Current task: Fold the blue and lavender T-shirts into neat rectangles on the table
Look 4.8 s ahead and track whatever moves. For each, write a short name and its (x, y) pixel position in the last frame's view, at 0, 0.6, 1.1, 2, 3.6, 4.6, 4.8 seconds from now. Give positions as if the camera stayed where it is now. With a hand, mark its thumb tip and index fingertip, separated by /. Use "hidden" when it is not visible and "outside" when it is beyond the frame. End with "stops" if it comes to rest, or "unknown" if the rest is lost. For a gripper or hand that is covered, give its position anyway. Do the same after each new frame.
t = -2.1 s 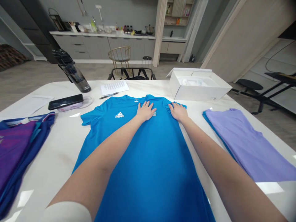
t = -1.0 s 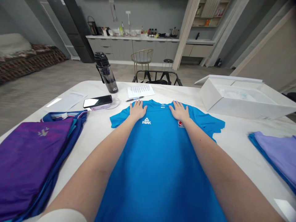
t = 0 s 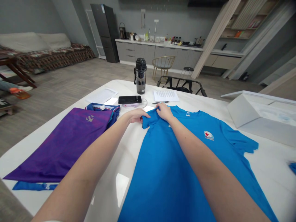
bright blue T-shirt with white logo: (183, 162) (182, 161) (181, 162) (181, 162) (176, 159) (170, 157) (170, 159)
left hand: (151, 118)/(148, 114) (142, 113)/(140, 108) (166, 120)/(164, 116) (168, 118)/(163, 110) (184, 107)/(185, 116) (169, 115)/(171, 111) (179, 125)/(180, 120)
right hand: (158, 110)/(155, 108) (155, 110)/(153, 108) (179, 114)/(181, 111) (244, 138)/(249, 137) (194, 111)/(189, 110) (196, 112)/(196, 108) (189, 118)/(189, 114)

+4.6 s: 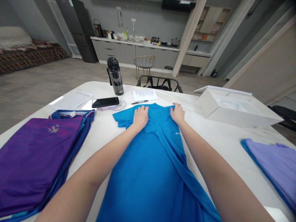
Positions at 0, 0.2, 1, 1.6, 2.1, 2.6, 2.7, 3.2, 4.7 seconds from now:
bright blue T-shirt with white logo: (152, 154) (152, 156) (154, 162) (151, 163) (154, 162) (153, 167) (154, 173) (155, 194) (150, 164)
left hand: (147, 113)/(149, 110) (157, 122)/(159, 117) (159, 125)/(158, 118) (170, 168)/(170, 153) (171, 175)/(170, 157) (182, 198)/(190, 187) (187, 205)/(195, 193) outside (122, 127)/(124, 125)
right hand: (172, 108)/(173, 104) (166, 114)/(167, 110) (168, 144)/(166, 135) (172, 151)/(171, 141) (183, 183)/(182, 175) outside outside outside (151, 141)/(152, 143)

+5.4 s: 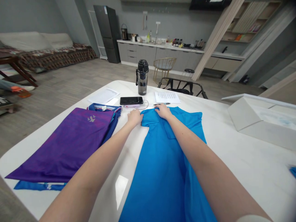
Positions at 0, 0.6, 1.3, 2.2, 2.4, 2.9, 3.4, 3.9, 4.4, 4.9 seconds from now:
bright blue T-shirt with white logo: (169, 154) (176, 158) (182, 162) (184, 175) (185, 178) (186, 186) (197, 212) (202, 215) (204, 213) (210, 211)
left hand: (142, 114)/(140, 114) (186, 112)/(183, 106) (190, 126)/(188, 126) (174, 156)/(172, 149) (168, 167)/(167, 159) (149, 200)/(145, 192) outside outside outside outside
right hand: (156, 110)/(155, 108) (175, 107)/(175, 106) (183, 114)/(184, 114) (183, 142)/(181, 138) (178, 154)/(174, 148) (164, 174)/(161, 169) (176, 193)/(169, 186) outside outside outside

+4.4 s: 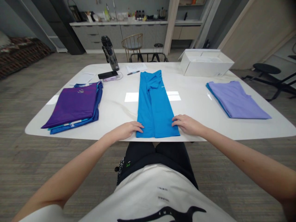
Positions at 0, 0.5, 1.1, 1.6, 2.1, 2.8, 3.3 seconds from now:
bright blue T-shirt with white logo: (154, 102) (155, 98) (153, 93) (153, 91) (152, 80) (153, 85) (152, 83)
left hand: (133, 130)/(144, 134) (147, 117)/(148, 117) (147, 95)/(145, 96) (144, 86)/(143, 87) (142, 62)/(143, 62) (149, 73)/(150, 71) (152, 84)/(152, 81)
right hand: (178, 124)/(171, 127) (172, 117)/(169, 118) (163, 96)/(166, 97) (166, 88)/(166, 90) (164, 63)/(162, 65) (156, 70)/(155, 69) (155, 81)/(155, 78)

